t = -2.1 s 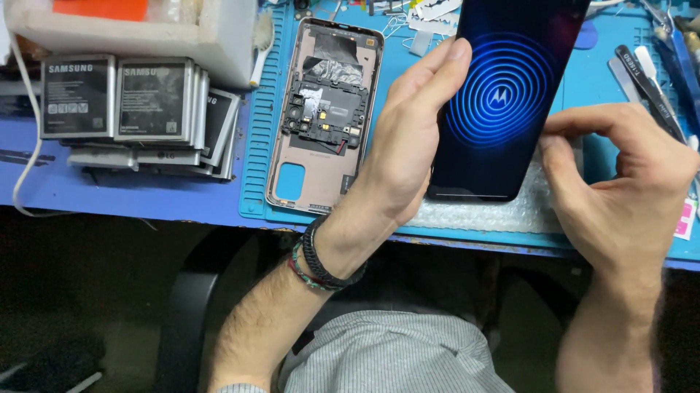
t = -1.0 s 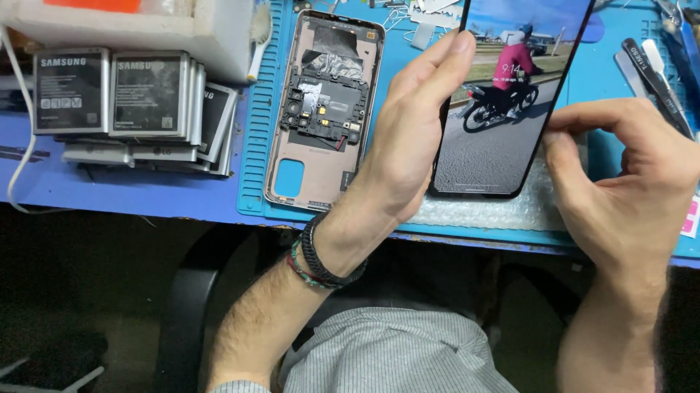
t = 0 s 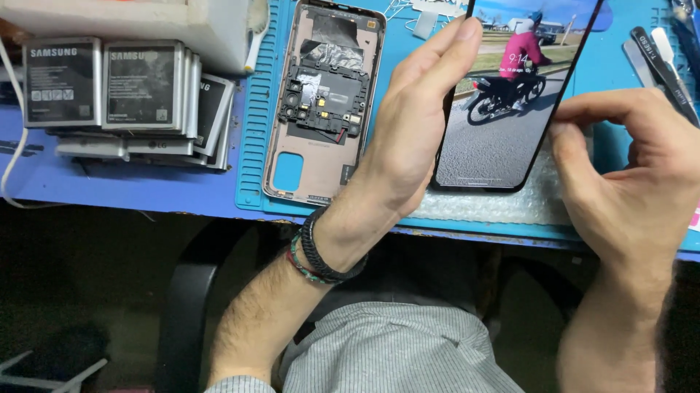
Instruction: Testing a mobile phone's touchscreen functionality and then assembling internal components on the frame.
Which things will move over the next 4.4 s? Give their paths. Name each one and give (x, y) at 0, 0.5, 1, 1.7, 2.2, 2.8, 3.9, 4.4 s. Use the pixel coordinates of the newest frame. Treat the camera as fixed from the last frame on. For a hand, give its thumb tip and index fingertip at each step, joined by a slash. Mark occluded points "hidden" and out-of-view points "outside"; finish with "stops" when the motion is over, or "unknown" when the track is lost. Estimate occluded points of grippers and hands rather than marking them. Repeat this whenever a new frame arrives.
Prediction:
black Motorola smartphone: (510, 76) (517, 75) (517, 79) (526, 72) (518, 83) (520, 79) (527, 70) (531, 70)
right hand: (569, 115)/(564, 110) (577, 99)/(604, 74) (556, 121)/(596, 107) (564, 117)/(595, 114) (558, 121)/(592, 113) (558, 118)/(591, 116) (579, 102)/(623, 100) (592, 103)/(599, 102)

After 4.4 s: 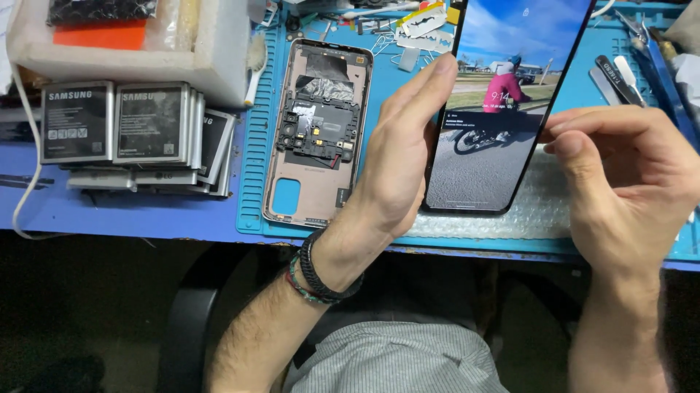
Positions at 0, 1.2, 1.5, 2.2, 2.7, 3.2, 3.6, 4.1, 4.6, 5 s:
black Motorola smartphone: (504, 99) (506, 98) (505, 98) (507, 99) (506, 97) (503, 97) (505, 99) (492, 101) stops
right hand: (561, 126)/(568, 125) (554, 129)/(564, 125) (554, 130)/(564, 126) (557, 129)/(564, 128) (515, 223)/(513, 149) (563, 162)/(622, 57) (551, 147)/(563, 97) (495, 176)/(555, 91) (529, 149)/(550, 99) (499, 157)/(546, 95)

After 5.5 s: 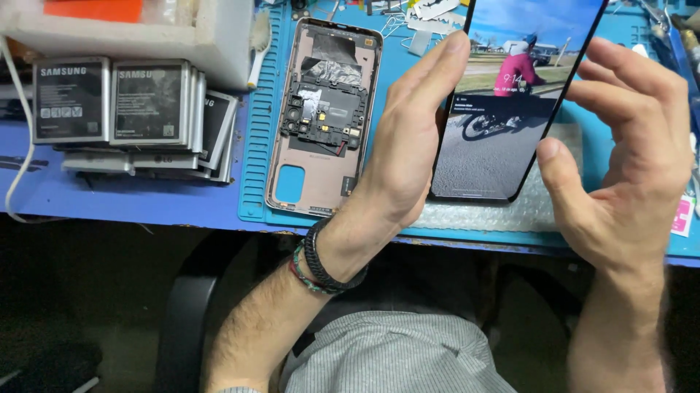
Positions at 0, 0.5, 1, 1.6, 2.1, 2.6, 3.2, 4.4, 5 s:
right hand: (547, 133)/(571, 79) (524, 146)/(573, 80) (527, 87)/outside (571, 126)/(603, 64) (538, 135)/(588, 53) (542, 119)/outside (479, 125)/outside (562, 119)/(623, 0) (504, 124)/outside

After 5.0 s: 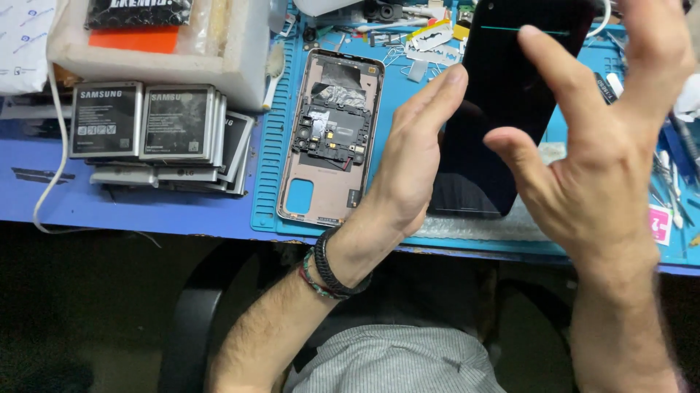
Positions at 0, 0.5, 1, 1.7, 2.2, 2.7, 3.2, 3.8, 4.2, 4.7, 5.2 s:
right hand: (493, 142)/(530, 28) (517, 142)/(553, 34) (528, 147)/(578, 42) (527, 197)/(515, 150) (521, 164)/(578, 81) (526, 167)/(541, 115) (489, 194)/(542, 127) (538, 144)/(590, 89) (548, 141)/(615, 81) (528, 134)/(614, 20) (522, 171)/(565, 80)

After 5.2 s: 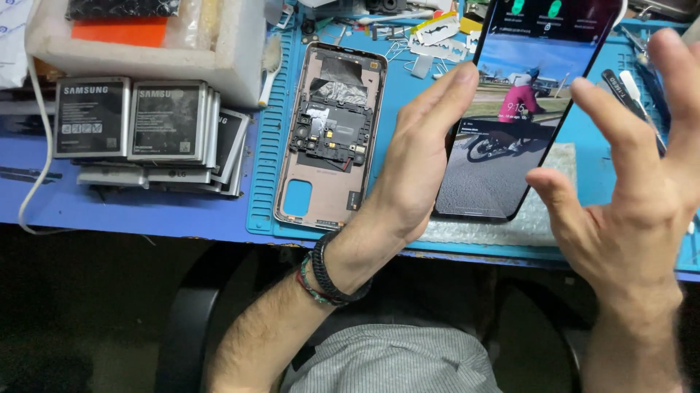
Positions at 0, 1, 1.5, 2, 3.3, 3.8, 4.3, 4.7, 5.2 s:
black Motorola smartphone: (520, 106) (521, 106) (520, 108) (519, 109) (512, 115) (513, 112) (515, 110) (514, 110) (509, 116)
left hand: (464, 78)/(471, 59) (467, 75)/(470, 56) (468, 76)/(465, 60) (467, 77)/(467, 61) (468, 78)/(472, 54) (468, 80)/(473, 55) (468, 76)/(472, 56) (468, 77)/(473, 57) (469, 75)/(508, 69)
right hand: (533, 175)/(581, 79) (555, 161)/(561, 121) (574, 149)/(594, 113) (571, 152)/(588, 117) (481, 204)/(555, 133) (519, 188)/(581, 131) (525, 182)/(581, 129) (531, 178)/(581, 123) (556, 166)/(596, 123)

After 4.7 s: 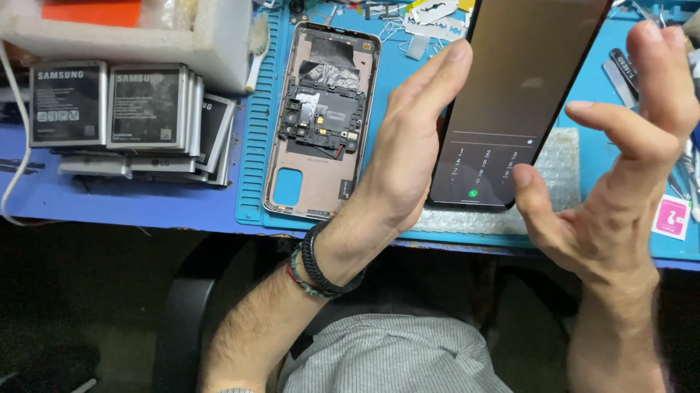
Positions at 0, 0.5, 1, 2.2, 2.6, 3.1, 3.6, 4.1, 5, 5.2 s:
left hand: (461, 55)/(468, 35) (462, 54)/(504, 47) (463, 50)/(507, 46) (459, 57)/(470, 34) (459, 54)/(474, 35) (460, 56)/(469, 36) (459, 55)/(470, 35) (459, 57)/(468, 38) (462, 50)/(486, 35) (461, 53)/(480, 33)
right hand: (528, 164)/(582, 105) (555, 151)/(598, 105) (537, 157)/(595, 106) (529, 190)/(514, 154) (515, 201)/(497, 164) (546, 192)/(519, 164) (465, 225)/(461, 175) (536, 213)/(512, 174) (504, 217)/(481, 191) (554, 236)/(523, 190)

